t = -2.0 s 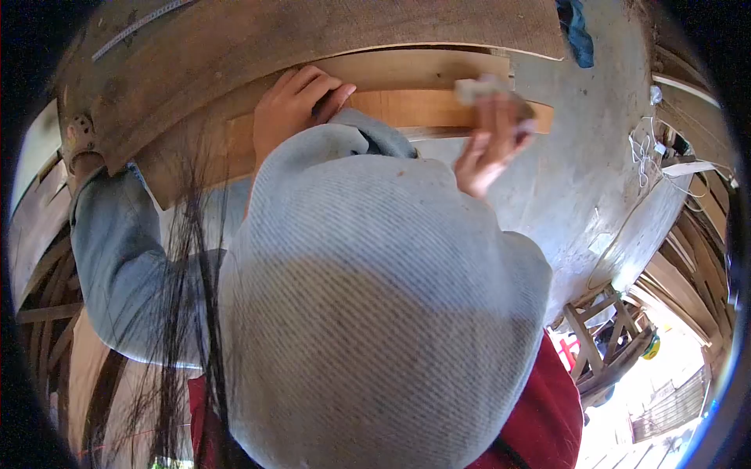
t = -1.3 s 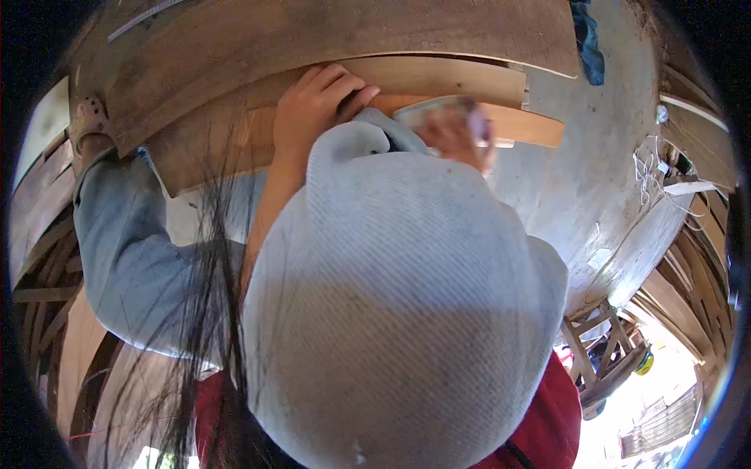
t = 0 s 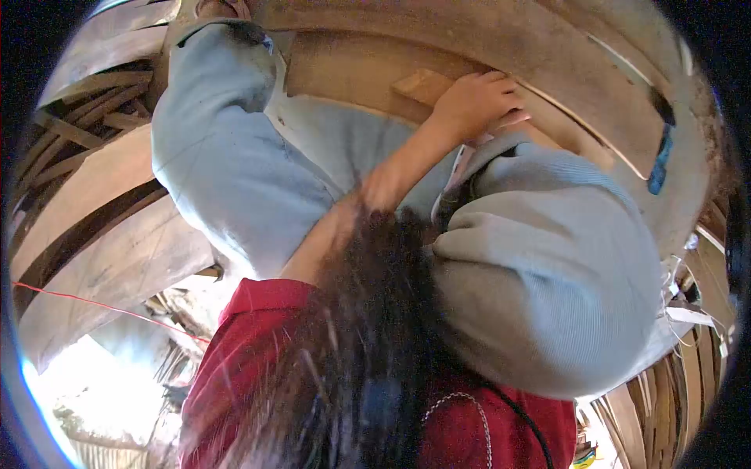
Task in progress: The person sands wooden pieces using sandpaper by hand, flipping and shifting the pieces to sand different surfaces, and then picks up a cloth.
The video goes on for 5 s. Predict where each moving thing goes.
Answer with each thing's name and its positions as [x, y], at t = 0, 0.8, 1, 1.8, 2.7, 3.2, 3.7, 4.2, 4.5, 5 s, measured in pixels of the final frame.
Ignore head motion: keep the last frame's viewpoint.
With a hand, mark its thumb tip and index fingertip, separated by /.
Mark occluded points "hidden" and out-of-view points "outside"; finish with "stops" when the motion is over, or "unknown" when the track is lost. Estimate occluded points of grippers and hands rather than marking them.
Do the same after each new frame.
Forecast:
maroon sandpaper piece: hidden hidden [657, 356] [460, 441] outside outside hidden hidden [410, 462] [501, 84]
narrow orange wooden strip: [516, 127] [435, 245] stops
left hand: [526, 122]/[512, 108] [487, 115]/[487, 101] [527, 160]/[535, 130] [458, 460]/[480, 464] outside outside outside unknown
right hand: [621, 255]/[626, 239] [561, 321]/[577, 302] [627, 370]/[649, 361] outside [252, 378]/[239, 357] [254, 415]/[237, 389] [257, 422]/[240, 394] [298, 365]/[285, 343] [305, 359]/[290, 336] [293, 361]/[309, 326]

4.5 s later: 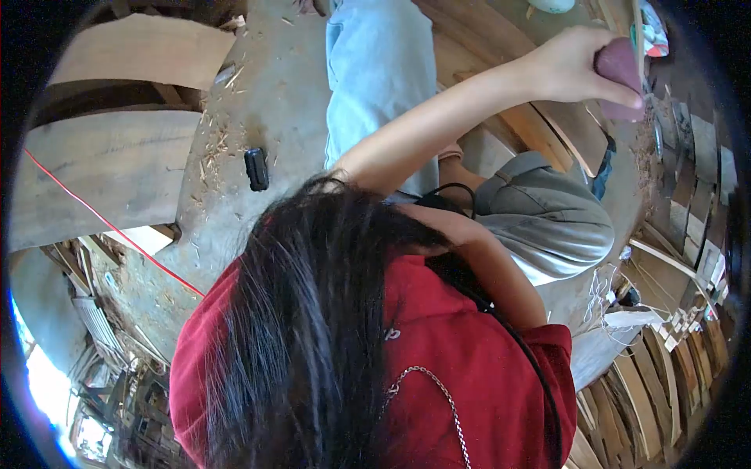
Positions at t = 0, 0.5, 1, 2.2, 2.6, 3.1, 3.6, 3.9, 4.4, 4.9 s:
maroon sandpaper piece: [620, 77] [577, 69] [581, 99] [503, 99] [511, 117] [511, 116] [499, 99] [472, 73] [472, 67] [479, 70]
narrow orange wooden strip: [522, 121] [522, 121] [522, 121] [529, 131] [532, 134] [531, 136] [525, 117] [520, 112] stops
left hand: [638, 111]/[626, 75] [592, 86]/[579, 62] [590, 126]/[575, 98] [497, 108]/[510, 86] [505, 142]/[529, 125] [513, 145]/[527, 123] [508, 127]/[519, 107] [483, 89]/[487, 68] [488, 87]/[488, 62] [498, 95]/[498, 70]
right hand: [392, 249]/[367, 228] [389, 242]/[384, 224] [449, 243]/[428, 234] [512, 141]/[532, 124] [517, 144]/[534, 125] [520, 145]/[537, 127] [519, 124]/[538, 105] [534, 130]/[543, 115] stops

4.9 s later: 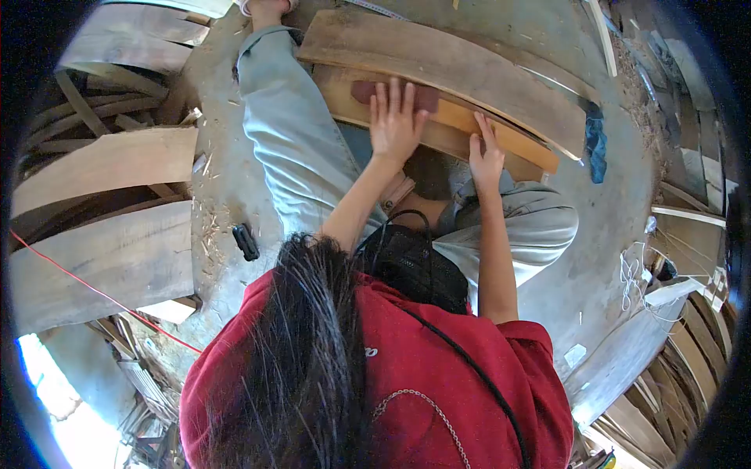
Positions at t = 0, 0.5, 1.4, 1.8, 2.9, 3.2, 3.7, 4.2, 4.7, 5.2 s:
maroon sandpaper piece: [395, 95] [410, 97] [425, 103] stops
left hand: [425, 113]/[415, 87] [435, 112]/[425, 87] [436, 122]/[437, 97] [437, 122]/[440, 97] [423, 117]/[425, 94] stops

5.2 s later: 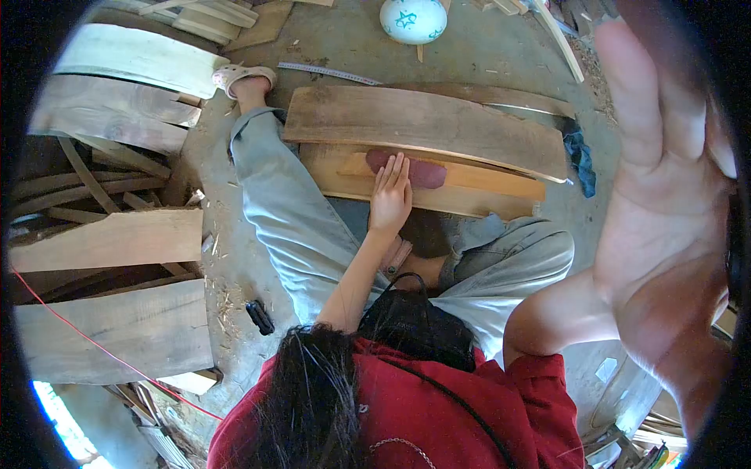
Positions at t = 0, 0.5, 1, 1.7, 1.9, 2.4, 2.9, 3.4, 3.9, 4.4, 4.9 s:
maroon sandpaper piece: [406, 168] [406, 167] [407, 168] [406, 169] [405, 168] [416, 169] [430, 173] [466, 177] [495, 179] [513, 182] [513, 181]

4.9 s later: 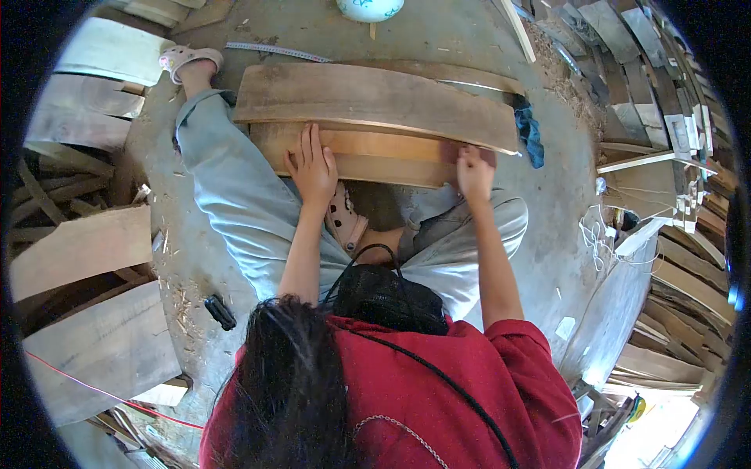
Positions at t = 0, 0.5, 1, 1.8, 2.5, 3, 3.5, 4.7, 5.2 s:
maroon sandpaper piece: [467, 154] [479, 153] [479, 153] [378, 148] [420, 146] [400, 142] [396, 144] [378, 144] [407, 148]
narrow orange wooden strip: [397, 145] [397, 145] [398, 145] [400, 148] [388, 142] [382, 141] [382, 144] [379, 145] [387, 145]
left hand: [325, 149]/[314, 126] [327, 149]/[314, 127] [328, 149]/[315, 127] [328, 148]/[314, 126] [298, 151]/[292, 140] [299, 152]/[293, 140] [302, 155]/[295, 139] [305, 158]/[305, 136] [305, 159]/[306, 136]
right hand: [462, 153]/[463, 151] [469, 151]/[472, 152] [470, 154]/[473, 153] [366, 154]/[371, 144] [410, 157]/[414, 142] [388, 163]/[385, 137] [380, 165]/[376, 140] [363, 175]/[362, 145] [393, 171]/[397, 147]

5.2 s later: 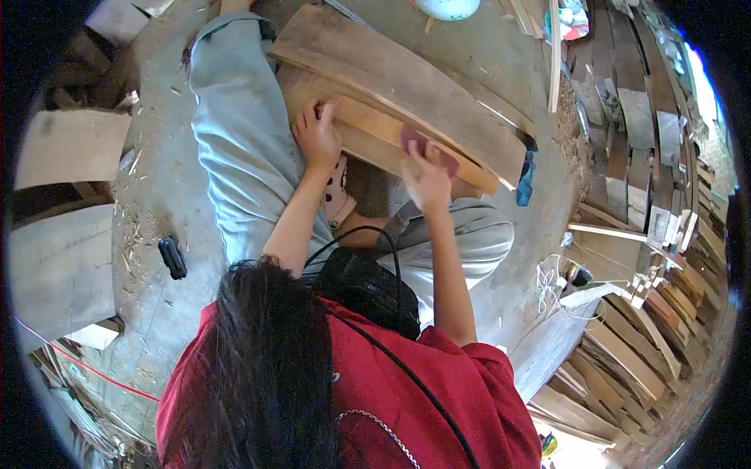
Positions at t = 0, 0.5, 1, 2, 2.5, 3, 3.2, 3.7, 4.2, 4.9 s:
maroon sandpaper piece: [429, 150] [437, 157] [452, 162] [453, 165] [447, 159] [439, 156] [480, 176] [479, 177] [471, 168] [455, 159]
right hand: [408, 166]/[419, 144] [404, 166]/[418, 150] [426, 162]/[435, 161] [438, 166]/[440, 171] [431, 162]/[430, 169] [426, 161]/[428, 154] [468, 176]/[473, 171] [460, 177]/[472, 167] [453, 164]/[463, 156] [435, 164]/[440, 149]

